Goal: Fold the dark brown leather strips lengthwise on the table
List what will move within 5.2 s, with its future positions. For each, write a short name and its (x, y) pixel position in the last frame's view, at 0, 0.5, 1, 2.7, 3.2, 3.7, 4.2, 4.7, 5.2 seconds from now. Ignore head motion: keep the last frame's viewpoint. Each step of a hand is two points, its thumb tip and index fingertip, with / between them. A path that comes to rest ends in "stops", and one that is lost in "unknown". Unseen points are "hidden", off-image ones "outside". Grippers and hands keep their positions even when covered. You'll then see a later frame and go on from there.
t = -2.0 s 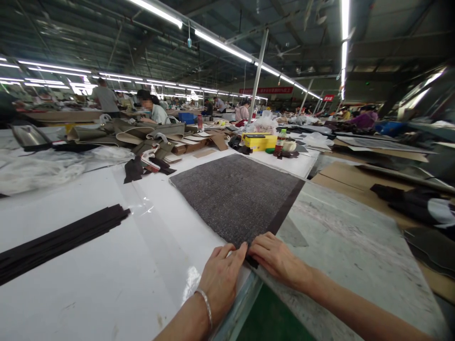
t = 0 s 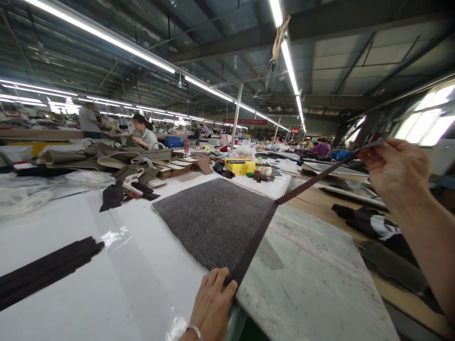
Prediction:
dark brown leather strip: (316, 178) (295, 199) (249, 184) hidden hidden hidden hidden hidden hidden
left hand: (221, 298)/(236, 286) (224, 297)/(235, 286) (196, 279)/(207, 269) unknown
right hand: (368, 144)/(373, 142) (306, 143)/(308, 144) (235, 163)/(242, 154) unknown

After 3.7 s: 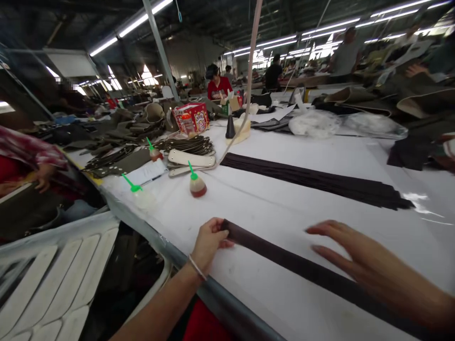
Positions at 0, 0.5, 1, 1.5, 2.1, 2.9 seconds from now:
dark brown leather strip: (313, 272) (294, 259) (289, 256) (279, 250) (276, 248) (274, 248)
left hand: (233, 231)/(230, 225) (215, 235)/(213, 220) (214, 238)/(222, 230) (212, 240)/(217, 228) stops
right hand: (310, 246)/(302, 236) (236, 234)/(229, 229) (226, 226)/(222, 226) (225, 225)/(218, 224) (225, 226)/(215, 224) (224, 233)/(214, 228)

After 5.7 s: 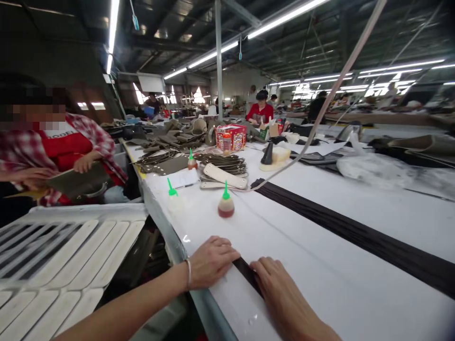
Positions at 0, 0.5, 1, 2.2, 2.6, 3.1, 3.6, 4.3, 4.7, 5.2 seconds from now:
dark brown leather strip: (249, 275) (250, 274) (260, 282) outside outside outside outside outside outside outside
left hand: (229, 261)/(239, 256) (229, 261)/(243, 258) (232, 263)/(251, 263) (268, 297)/(287, 294) (269, 301)/(292, 302) (264, 309)/(306, 315) (265, 306)/(308, 316) outside outside outside
right hand: (260, 271)/(250, 274) (260, 279)/(252, 278) (270, 287)/(260, 285) (309, 324)/(298, 320) (320, 339)/(313, 339) outside outside outside outside outside

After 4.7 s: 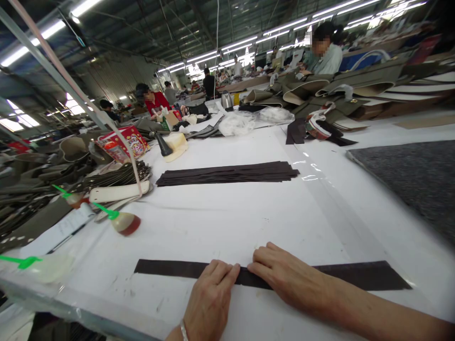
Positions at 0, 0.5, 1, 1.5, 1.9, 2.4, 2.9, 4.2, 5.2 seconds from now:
dark brown leather strip: (249, 276) (256, 277) (261, 278) (274, 282) (263, 278) (263, 281) (265, 281) (256, 279) (255, 280)
left hand: (229, 280)/(244, 265) (229, 282)/(249, 265) (225, 284)/(257, 267) (252, 283)/(274, 269) (289, 315)/(300, 300) (278, 311)/(299, 302) (275, 310)/(299, 300) (259, 293)/(286, 277) (272, 293)/(305, 286)
right hand: (264, 271)/(255, 280) (272, 279)/(266, 279) (297, 282)/(291, 284) (323, 280)/(307, 280) (326, 288)/(327, 299) (304, 282)/(308, 295) (296, 285)/(289, 278) (318, 295)/(311, 298) (361, 305)/(356, 314)

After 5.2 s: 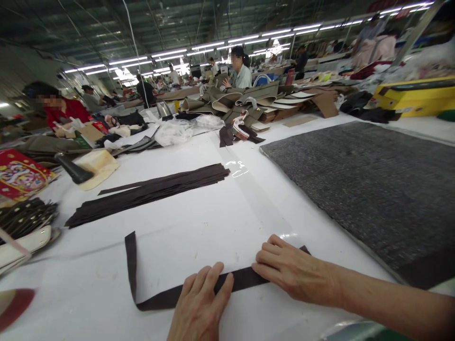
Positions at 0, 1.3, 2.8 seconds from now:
dark brown leather strip: (188, 294) (188, 295) (216, 290)
left hand: (207, 297)/(232, 274) (236, 290)/(265, 264) (267, 281)/(290, 263)
right hand: (265, 269)/(265, 277) (295, 268)/(288, 270) (342, 265)/(318, 261)

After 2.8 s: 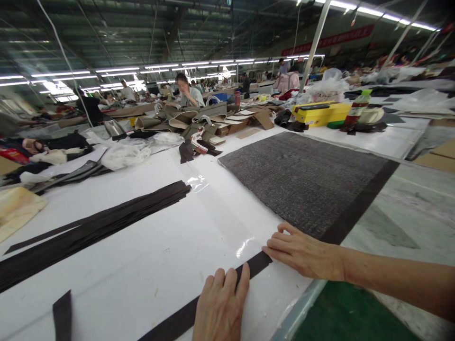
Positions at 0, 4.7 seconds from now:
dark brown leather strip: (174, 325) outside
left hand: (228, 290)/(245, 265) outside

